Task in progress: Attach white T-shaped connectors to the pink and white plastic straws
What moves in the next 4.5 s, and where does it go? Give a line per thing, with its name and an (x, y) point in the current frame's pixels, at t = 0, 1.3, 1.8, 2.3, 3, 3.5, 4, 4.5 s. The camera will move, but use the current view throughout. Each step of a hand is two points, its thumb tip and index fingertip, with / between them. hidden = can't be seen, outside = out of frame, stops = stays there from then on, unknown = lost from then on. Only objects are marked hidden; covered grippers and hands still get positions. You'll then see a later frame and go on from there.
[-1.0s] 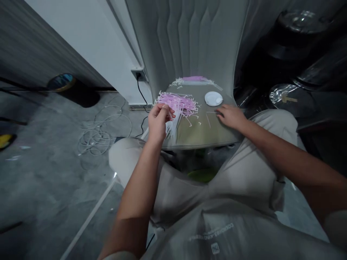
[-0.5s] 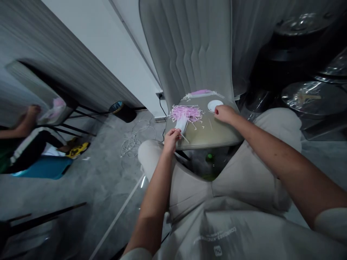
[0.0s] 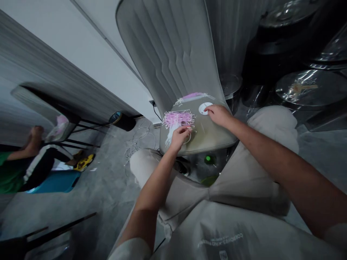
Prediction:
long pink straw: hidden (198, 114) (197, 117) (199, 119) (201, 123) (203, 116) stops
white straw with T-connector: (189, 137) hidden hidden (193, 130) (194, 132) (195, 133) (195, 128) (196, 128)
left hand: (192, 129)/(191, 127) (194, 123)/(194, 123) (193, 120)/(192, 118) (194, 123)/(193, 128) (197, 126)/(193, 132) (196, 127)/(197, 129) (194, 124)/(195, 125) (194, 122)/(194, 129)
right hand: (209, 112)/(203, 111) (192, 121)/(192, 121) (193, 123)/(192, 124) (194, 125)/(193, 126) (195, 129)/(194, 132) (196, 120)/(197, 123) (194, 121)/(193, 123) (194, 122)/(194, 123)

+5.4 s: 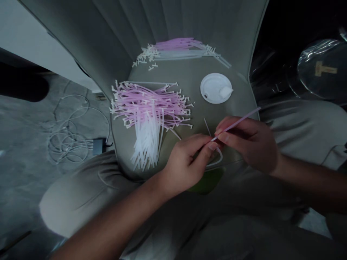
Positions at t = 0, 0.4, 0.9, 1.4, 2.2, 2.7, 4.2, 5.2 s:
long pink straw: (237, 122) (240, 123) (241, 125) (240, 124) (240, 125) (239, 123) (240, 125) (231, 118)
left hand: (217, 144)/(215, 158) (217, 144)/(215, 158) (217, 144)/(215, 157) (216, 145)/(216, 156) (215, 144)/(215, 155) (216, 145)/(216, 155) (215, 147)/(213, 157) (216, 144)/(207, 157)

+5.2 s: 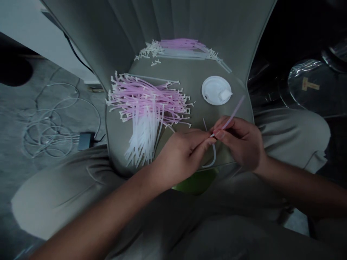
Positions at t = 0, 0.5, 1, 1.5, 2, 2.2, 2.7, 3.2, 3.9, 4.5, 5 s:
long pink straw: (232, 117) (232, 119) (227, 115) (240, 124) (237, 126) (237, 128) (237, 133) (238, 126) (235, 124) stops
white straw with T-connector: (215, 157) (210, 159) (215, 156) (214, 158) (212, 159) (213, 161) (214, 166) (217, 158) (211, 152) stops
left hand: (216, 142)/(206, 154) (211, 143)/(200, 156) (214, 144)/(203, 157) (216, 148)/(201, 161) (214, 148)/(199, 161) (214, 150)/(200, 164) (214, 155)/(203, 168) (219, 149)/(206, 159) (205, 139)/(205, 154) (205, 139)/(204, 152) (207, 136)/(203, 151)
right hand: (214, 131)/(217, 136) (211, 135)/(213, 139) (214, 135)/(215, 139) (217, 142)/(220, 144) (216, 143)/(217, 145) (215, 146)/(218, 148) (216, 151)/(219, 153) (216, 145)/(222, 146) (211, 139)/(216, 137) (212, 141)/(215, 139) (211, 139)/(214, 139)

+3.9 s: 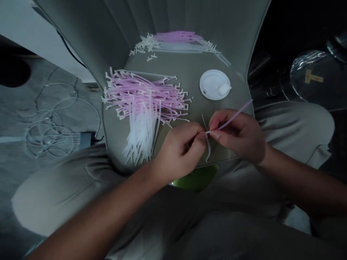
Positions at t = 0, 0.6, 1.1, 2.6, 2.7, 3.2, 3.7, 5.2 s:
long pink straw: (233, 118) (234, 119) (234, 120) (225, 117) (230, 114) (223, 129) (230, 132) (228, 134)
right hand: (209, 134)/(214, 132) (210, 136)/(213, 135) (209, 135)/(212, 135) (208, 130)/(212, 132) (211, 124)/(213, 125) (221, 128)/(223, 123) (214, 136)/(216, 134) (213, 139)/(215, 138)

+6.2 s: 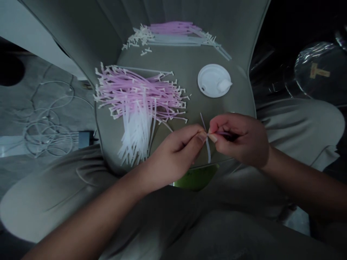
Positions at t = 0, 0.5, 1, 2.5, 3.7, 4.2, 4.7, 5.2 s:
white straw with T-connector: (208, 150) (211, 160) (209, 151) (201, 156) (202, 151) (205, 151) stops
left hand: (207, 133)/(200, 152) (208, 139)/(198, 160) (209, 136)/(206, 134) (199, 138)/(195, 147) (201, 132)/(195, 142) (202, 131)/(196, 140) (202, 129)/(196, 140) (202, 131)/(193, 141)
right hand: (209, 138)/(213, 139) (210, 145)/(213, 143) (214, 134)/(217, 132) (207, 135)/(209, 135) (205, 131)/(206, 131) (205, 130)/(206, 129) (205, 129)/(205, 129) (204, 131)/(205, 133)

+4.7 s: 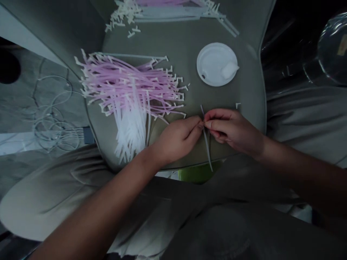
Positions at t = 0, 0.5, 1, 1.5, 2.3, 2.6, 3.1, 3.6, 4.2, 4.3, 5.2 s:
white straw with T-connector: (208, 148) (207, 149) (208, 149) (210, 146) (234, 144) (237, 144) (246, 147) (238, 141) (242, 145) (244, 149) (209, 156)
short pink straw: (202, 112) (202, 112) (202, 112) (202, 112) (202, 112) (202, 112) (202, 112) (212, 130) (216, 116) (219, 112) (184, 123)
left hand: (202, 125)/(196, 137) (202, 127)/(193, 138) (202, 124)/(195, 135) (201, 122)/(196, 136) (189, 129)/(192, 121) (188, 132)/(189, 127) (202, 130)/(211, 122) (211, 130)/(208, 126) (216, 124)/(222, 114) (219, 122)/(225, 109) (196, 138)/(198, 135)
right hand: (206, 125)/(206, 125) (206, 126)/(206, 128) (206, 124)/(207, 126) (205, 123)/(205, 125) (236, 116)/(238, 120) (243, 119)/(244, 123) (251, 120)/(253, 125) (239, 110)/(236, 115) (239, 114)/(237, 118) (240, 119)/(236, 122) (211, 134)/(201, 131)

